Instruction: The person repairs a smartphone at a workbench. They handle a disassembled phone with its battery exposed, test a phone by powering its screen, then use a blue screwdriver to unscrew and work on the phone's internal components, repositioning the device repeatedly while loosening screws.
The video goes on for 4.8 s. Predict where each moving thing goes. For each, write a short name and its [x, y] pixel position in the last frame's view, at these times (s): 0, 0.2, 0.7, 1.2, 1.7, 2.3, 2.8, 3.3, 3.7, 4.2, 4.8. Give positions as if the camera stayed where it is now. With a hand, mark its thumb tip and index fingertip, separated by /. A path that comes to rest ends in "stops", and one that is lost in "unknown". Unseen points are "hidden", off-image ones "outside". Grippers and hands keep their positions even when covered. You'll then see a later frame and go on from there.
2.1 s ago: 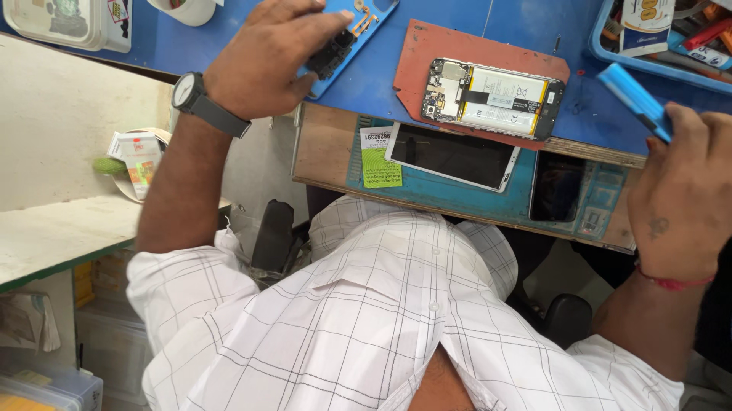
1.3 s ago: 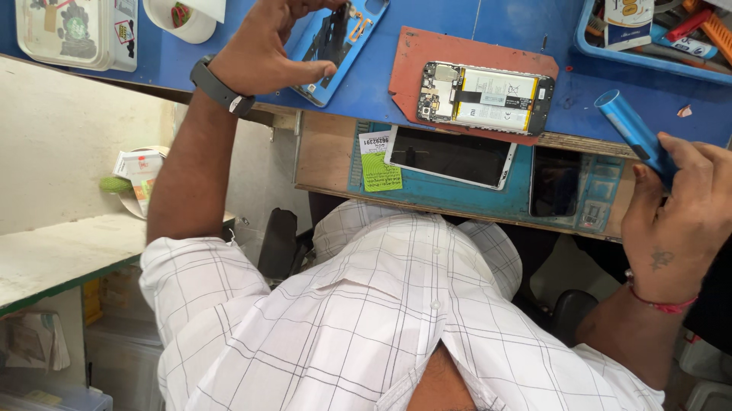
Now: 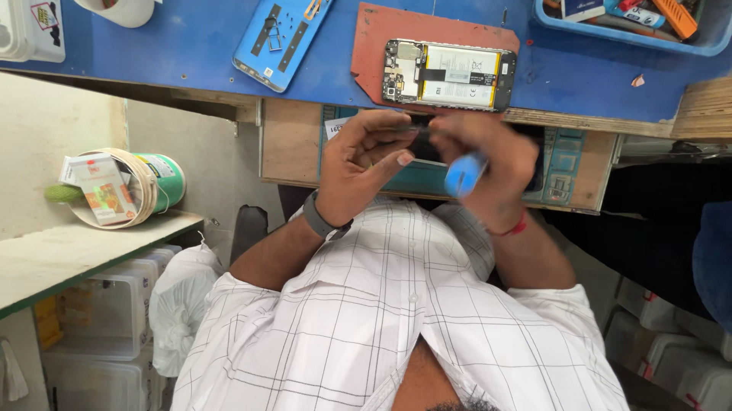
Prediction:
blue screwdriver: [467, 174] [488, 30] [455, 34] [428, 40] [423, 155] [403, 176] [443, 162] [623, 154] [623, 100] outside [436, 41]
black plastic motherboard cover: [414, 132] [436, 68] [413, 69] [408, 76] [413, 78] [421, 77] [427, 78] [421, 76] [414, 72] stops
left hand: [405, 152]/[398, 113] [385, 138]/[376, 110] [392, 137]/[387, 100] [397, 139]/[401, 97] [406, 123]/[412, 92] [409, 122]/[414, 67] [409, 108]/[411, 69] [404, 97]/[411, 68] [408, 94]/[416, 65] [352, 154]/[355, 139] [307, 107]/[320, 89]
right hand: [433, 128]/[442, 113] [446, 66]/[456, 45] [420, 55]/[428, 36] [414, 64]/[426, 40] [423, 141]/[427, 95] [420, 149]/[423, 134] [448, 151]/[462, 114] [603, 155]/[631, 138] [613, 103]/[685, 96] [395, 7]/outside [446, 35]/outside

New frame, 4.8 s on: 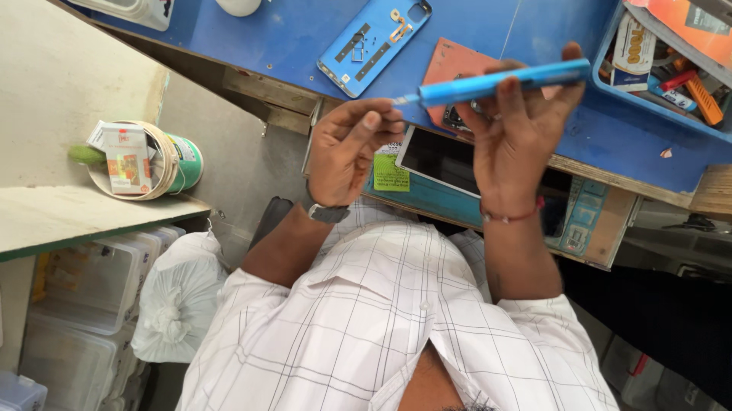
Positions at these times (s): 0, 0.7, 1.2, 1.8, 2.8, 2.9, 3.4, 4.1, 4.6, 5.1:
blue screwdriver: [498, 83] [545, 138] [563, 155] [650, 161] [577, 79] [568, 75] [545, 44] [585, 129] [595, 227] [578, 230]
left hand: [369, 117]/[384, 104] [435, 140]/[446, 136] [436, 140]/[443, 136] [463, 149]/[464, 112] [478, 168]/[478, 108] [479, 166]/[478, 108] [475, 162]/[479, 106] [461, 161]/[470, 104] [462, 149]/[471, 104] [356, 50]/[364, 20]
right hand: [512, 79]/[569, 47] [564, 140]/[627, 118] [559, 152]/[662, 146] [613, 150]/outside [536, 81]/[656, 67] [530, 79]/[643, 57] [515, 52]/[577, 7] [543, 129]/[667, 137] [570, 225]/[674, 245] [569, 225]/[657, 250]

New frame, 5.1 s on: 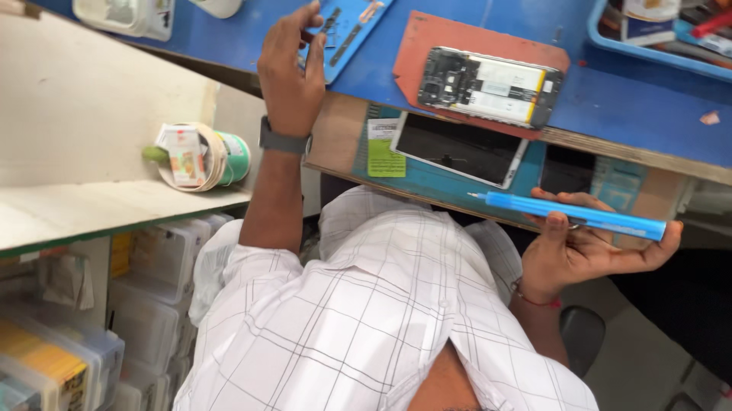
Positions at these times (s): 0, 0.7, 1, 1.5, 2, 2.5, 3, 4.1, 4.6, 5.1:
blue screwdriver: [570, 213] [567, 221] [564, 221] [565, 193] [578, 215] [576, 220] [574, 226] [585, 228] [596, 228] [586, 226]
left hand: [320, 39]/[317, 8] [347, 19]/outside [340, 12]/outside [398, 105]/[387, 96] [459, 168]/[449, 155] [462, 166]/[450, 159] [464, 167]/[451, 158] [469, 176]/[473, 177] [480, 173]/[485, 176] [474, 176]/[479, 178]
right hand: [557, 207]/[666, 236] [554, 215]/[656, 244] [554, 215]/[659, 244] [568, 194]/[668, 183] [570, 215]/[692, 253] [567, 220]/[688, 265] [561, 223]/[679, 272] [568, 227]/[687, 275] [581, 226]/[706, 271] [577, 226]/[695, 263]

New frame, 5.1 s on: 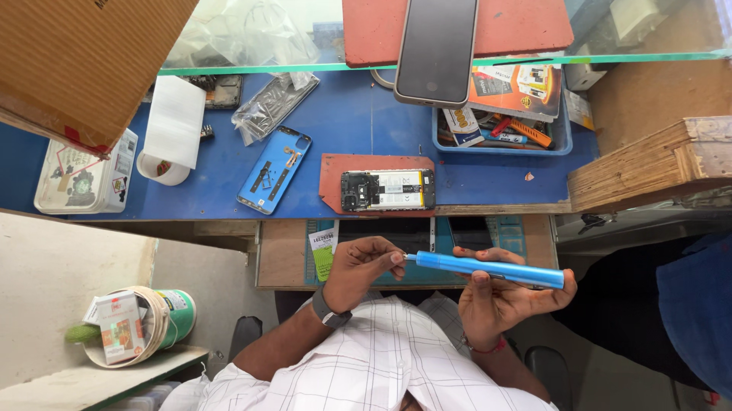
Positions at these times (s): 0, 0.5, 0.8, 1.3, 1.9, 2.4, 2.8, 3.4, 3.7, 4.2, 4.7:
blue screwdriver: [486, 268] [490, 267] [538, 272] [620, 265] [714, 326] [712, 273] [721, 285] [513, 226] [469, 241] [448, 177] [321, 139]
left hand: [396, 256]/[401, 256] [400, 256]/[403, 260] [309, 196]/[305, 192] [290, 195]/[260, 165] [363, 371]/[313, 270] [345, 213]/[296, 62] [361, 195]/[315, 16] [325, 228]/[309, 183] [318, 221]/[318, 214] [370, 276]/[370, 272] [337, 264]/[340, 259]
right hand: [481, 271]/[562, 272] [484, 270]/[572, 270] [529, 270]/[626, 290] [608, 263]/[675, 272] [617, 286]/[665, 279] [566, 255]/[601, 236] [674, 283]/[721, 250] [496, 243]/[490, 215] [463, 247]/[469, 224] [435, 177]/[484, 144] [309, 143]/[334, 119]

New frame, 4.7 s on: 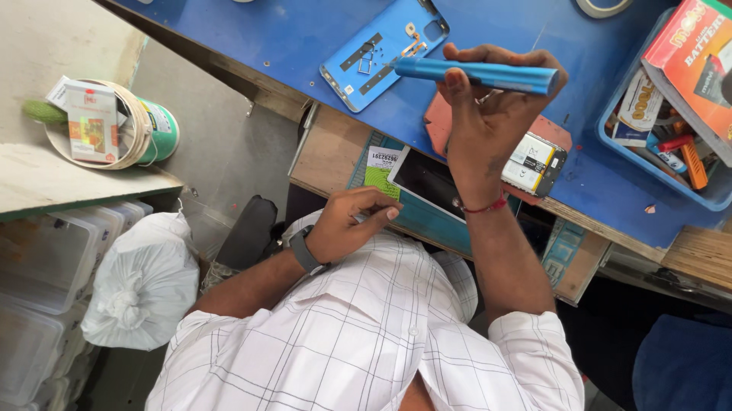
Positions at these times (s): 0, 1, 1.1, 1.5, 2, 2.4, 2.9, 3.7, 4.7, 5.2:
blue screwdriver: [475, 74] [550, 206] [557, 215] [576, 252] [573, 269] [587, 290] [584, 288] [583, 279] [598, 293] [586, 301]
left hand: [393, 213]/[396, 208] [438, 183]/[443, 176] [445, 183]/[450, 177] [465, 195]/[471, 191] [449, 187]/[448, 187] [452, 195]/[448, 200] [453, 212]/[452, 212] [468, 230]/[468, 237] [467, 223]/[469, 223] [450, 226]/[451, 224]
right hand: [454, 70]/[511, 59] [568, 206]/[603, 198] [572, 216]/[610, 211] [584, 256]/[626, 254] [578, 273]/[622, 277] [590, 293]/[641, 293] [585, 290]/[645, 287] [575, 275]/[666, 281] [583, 288]/[674, 306] [576, 298]/[664, 316]

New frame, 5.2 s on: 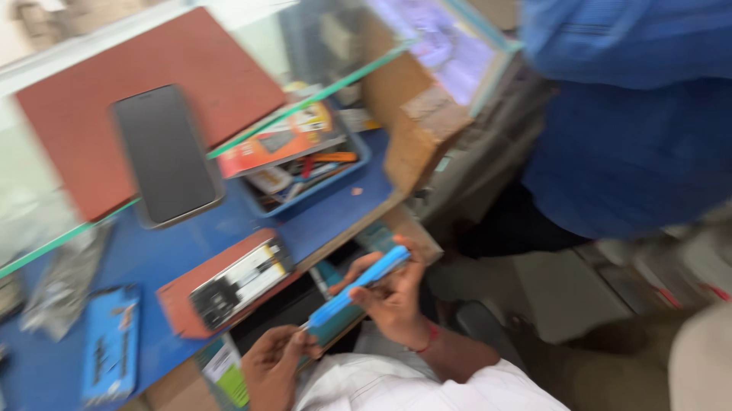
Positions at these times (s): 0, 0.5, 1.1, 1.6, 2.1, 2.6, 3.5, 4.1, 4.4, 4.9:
blue screwdriver: [357, 290] [350, 298] [351, 299] [350, 293] [281, 268] [205, 294] [168, 296] [194, 291] [239, 280] [253, 270]
left hand: [300, 335]/[303, 331] [301, 341]/[303, 338] [310, 340]/[313, 336] [304, 335]/[297, 319] [292, 339]/[257, 312] [272, 325]/[241, 306] [276, 321]/[239, 304] [282, 325]/[245, 310] [273, 312]/[242, 305] [260, 320]/[241, 309]
right hand: [354, 294]/[394, 238] [348, 302]/[386, 242] [349, 298]/[387, 240] [349, 293]/[399, 234] [271, 276]/[318, 241] [203, 302]/[198, 274] [168, 311]/[139, 272] [201, 314]/[179, 266] [228, 305]/[242, 234] [249, 274]/[280, 198]

